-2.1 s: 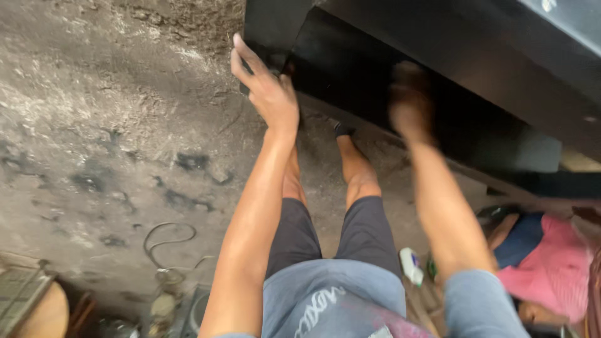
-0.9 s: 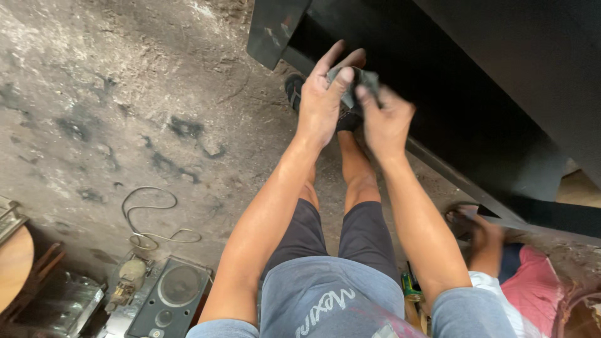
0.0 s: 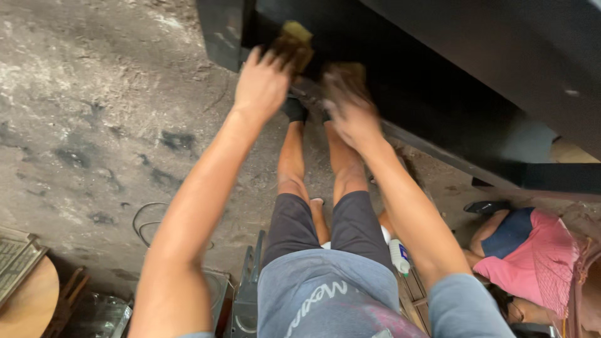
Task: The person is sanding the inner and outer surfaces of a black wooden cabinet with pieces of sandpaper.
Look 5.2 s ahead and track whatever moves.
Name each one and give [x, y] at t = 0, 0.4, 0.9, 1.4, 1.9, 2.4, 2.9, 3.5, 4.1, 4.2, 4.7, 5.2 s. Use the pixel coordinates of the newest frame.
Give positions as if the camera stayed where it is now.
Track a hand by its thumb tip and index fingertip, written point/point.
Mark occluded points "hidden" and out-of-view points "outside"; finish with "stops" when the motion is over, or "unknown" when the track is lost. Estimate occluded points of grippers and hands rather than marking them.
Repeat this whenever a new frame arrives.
gray sandpaper piece with yellow backing: [295, 44] [266, 33] [207, 10] [223, 12] [343, 67] [424, 104] [482, 130] hidden hidden hidden hidden [406, 117]
gray sandpaper piece with yellow backing: [346, 80] [443, 124] [295, 16] [365, 69] [421, 112] [465, 146] [536, 197] hidden hidden hidden hidden [476, 119]
left hand: [293, 75]/[294, 63] [186, 8]/outside [230, 27]/outside [244, 37]/outside [250, 38]/outside [301, 27]/outside [472, 154]/[487, 138] [508, 137]/[510, 120] [479, 131]/[464, 125] [480, 133]/[465, 127] [485, 128]/[490, 112] [399, 133]/[403, 116]
right hand: [342, 108]/[342, 82] [424, 130]/[425, 121] [278, 36]/[266, 21] [415, 59]/[414, 47] [430, 115]/[428, 101] [445, 156]/[448, 147] [521, 191]/[530, 180] [538, 154]/[535, 149] [537, 119]/[540, 113] [530, 119]/[533, 112] [487, 119]/[496, 111] [456, 121]/[450, 122]

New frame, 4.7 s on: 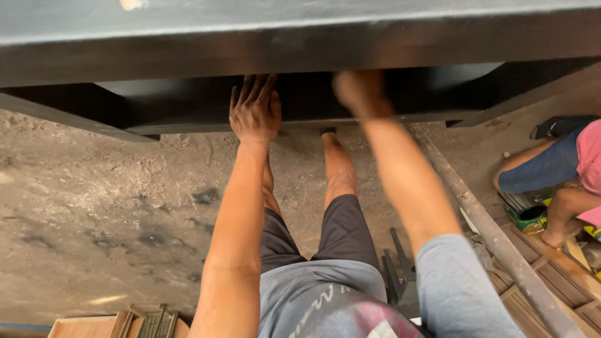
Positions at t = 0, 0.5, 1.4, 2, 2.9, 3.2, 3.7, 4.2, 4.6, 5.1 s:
gray sandpaper piece with yellow backing: hidden [191, 127] [187, 133] [185, 138] hidden hidden [510, 85] [485, 110] [339, 159] [347, 127]
gray sandpaper piece with yellow backing: hidden [308, 72] [97, 98] [258, 128] hidden hidden [412, 149] [403, 154] [352, 168] [355, 168]
left hand: [271, 90]/[272, 72] [193, 142]/[192, 127] [66, 183]/[63, 166] [197, 152]/[199, 135] [509, 83]/[559, 91] [504, 83]/[542, 80] [499, 77]/[536, 71] [458, 127]/[468, 118] [343, 162]/[339, 159] [345, 133]/[327, 115]
right hand: [322, 64]/[331, 49] [289, 85]/[296, 87] [103, 119]/[98, 105] [245, 152]/[242, 131] [468, 81]/[500, 78] [456, 110]/[478, 109] [412, 142]/[418, 138] [413, 156]/[409, 149] [369, 170]/[358, 156] [359, 174]/[358, 176]

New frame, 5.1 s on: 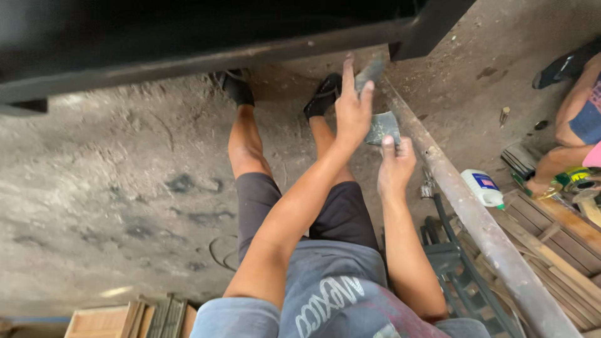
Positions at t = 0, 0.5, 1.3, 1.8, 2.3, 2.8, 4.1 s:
gray sandpaper piece with yellow backing: [370, 72] [376, 92] [352, 38] [339, 72] outside hidden outside
gray sandpaper piece with yellow backing: [382, 129] [374, 145] [331, 133] [313, 149] [312, 150] [309, 150] [311, 144]
left hand: [367, 80]/[343, 57] [364, 78]/[365, 82] [340, 26]/[342, 24] [336, 49]/[341, 37] outside [344, 0]/[342, 2] [334, 4]/outside
right hand: [388, 136]/[386, 141] [382, 152]/[381, 154] [335, 137]/[339, 131] [312, 149]/[316, 143] [303, 151]/[306, 145] [305, 147]/[310, 143] [310, 143]/[314, 138]

